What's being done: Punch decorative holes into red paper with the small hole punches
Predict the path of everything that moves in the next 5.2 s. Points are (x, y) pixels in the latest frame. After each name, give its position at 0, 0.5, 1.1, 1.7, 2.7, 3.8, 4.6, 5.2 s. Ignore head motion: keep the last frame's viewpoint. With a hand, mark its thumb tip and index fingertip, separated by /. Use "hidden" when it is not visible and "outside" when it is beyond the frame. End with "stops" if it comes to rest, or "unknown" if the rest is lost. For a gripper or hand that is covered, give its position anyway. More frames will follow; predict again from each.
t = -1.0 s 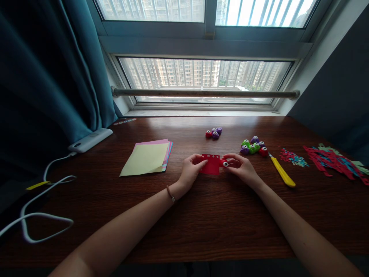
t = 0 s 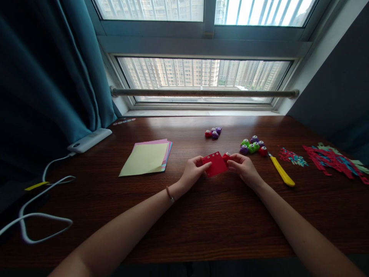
red paper square: (215, 165) (215, 165) (215, 166) (213, 167) (215, 169) (218, 176) (218, 178) (221, 180)
small red hole punch: (226, 158) (226, 158) (225, 159) (224, 160) (222, 162) (224, 171) stops
left hand: (212, 164)/(209, 164) (212, 163)/(213, 164) (211, 164)/(212, 165) (212, 164)/(212, 165) (213, 166)/(214, 166) (215, 176)/(209, 170) (218, 177)/(209, 170) (228, 196)/(229, 165)
right hand: (228, 162)/(229, 159) (227, 165)/(227, 159) (226, 165)/(226, 158) (226, 165)/(226, 157) (224, 168)/(221, 158) (229, 175)/(226, 168) (229, 174)/(225, 169) (232, 157)/(229, 153)

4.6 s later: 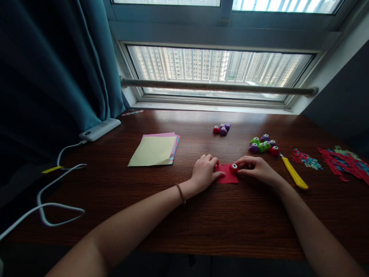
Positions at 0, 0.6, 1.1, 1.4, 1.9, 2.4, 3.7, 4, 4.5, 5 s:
left hand: (227, 174)/(218, 167) (238, 193)/(240, 162) (239, 194)/(238, 160) (238, 193)/(237, 160) (239, 194)/(238, 161) (241, 195)/(239, 161) (241, 195)/(239, 161) (240, 193)/(237, 159) (237, 189)/(239, 161) (232, 183)/(234, 160)
right hand: (239, 172)/(234, 166) (243, 155)/(239, 151) (237, 146)/(234, 144) (234, 148)/(236, 145) (236, 149)/(236, 147) (235, 150)/(235, 148) (235, 151)/(233, 149) (233, 148)/(231, 147) (241, 169)/(235, 158) (239, 171)/(235, 164)

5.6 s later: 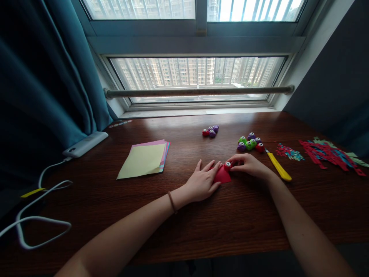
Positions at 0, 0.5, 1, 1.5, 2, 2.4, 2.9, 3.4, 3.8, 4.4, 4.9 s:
small red hole punch: (227, 166) (229, 166) (232, 158) (216, 167) (212, 168) (213, 169) (212, 171) (213, 171) (213, 170) (212, 168) (220, 159)
left hand: (221, 184)/(223, 163) (221, 184)/(224, 165) (221, 184)/(227, 170) (217, 175)/(219, 163) (216, 174)/(213, 166) (216, 176)/(209, 173) (216, 177)/(213, 170) (217, 177)/(212, 170) (217, 176)/(212, 169) (214, 174)/(210, 166) (217, 174)/(215, 162)
right hand: (231, 170)/(227, 165) (233, 170)/(228, 165) (237, 160)/(231, 157) (220, 173)/(218, 164) (221, 170)/(218, 161) (219, 171)/(219, 166) (217, 170)/(218, 168) (221, 165)/(222, 165) (270, 142)/(273, 143) (255, 142)/(255, 138) (223, 165)/(222, 156)

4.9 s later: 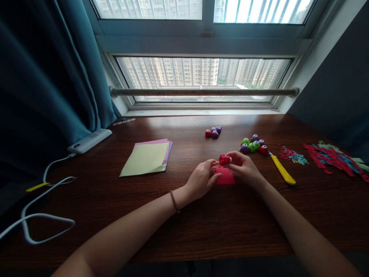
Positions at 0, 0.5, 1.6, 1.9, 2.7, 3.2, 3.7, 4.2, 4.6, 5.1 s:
red paper square: (225, 176) (225, 176) (225, 176) (225, 176) (220, 164) (220, 162) (219, 163) (220, 165) (219, 170) (219, 170)
small red hole punch: (224, 160) (258, 153) stops
small purple hole punch: (215, 135) (215, 135) (215, 135) (214, 135) (238, 151) (231, 155) (230, 158) (229, 159) (227, 166) (225, 167)
left hand: (220, 175)/(218, 163) (220, 181)/(220, 169) (222, 182)/(218, 167) (222, 183)/(219, 167) (217, 170)/(218, 165) (216, 169)/(216, 165) (216, 170)/(216, 165) (217, 171)/(216, 166) (218, 175)/(217, 163) (218, 176)/(217, 165)
right hand: (227, 166)/(226, 157) (256, 153)/(260, 151) (225, 141)/(223, 132) (216, 137)/(211, 131) (240, 154)/(239, 146) (232, 161)/(231, 151) (232, 162)/(229, 153) (230, 164)/(230, 157) (227, 169)/(227, 163) (229, 171)/(226, 165)

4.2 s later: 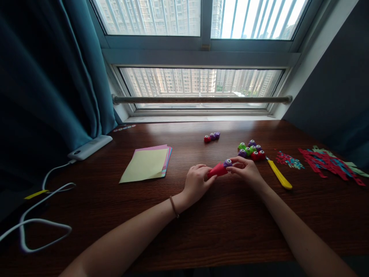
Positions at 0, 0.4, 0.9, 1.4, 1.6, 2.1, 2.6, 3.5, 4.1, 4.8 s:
small purple hole punch: (227, 164) (225, 171) stops
right hand: (228, 169)/(228, 162) (226, 174)/(226, 169) (227, 176)/(225, 170) (226, 176)/(224, 169) (226, 177)/(224, 170) (230, 168)/(227, 160) (233, 158)/(233, 162) stops

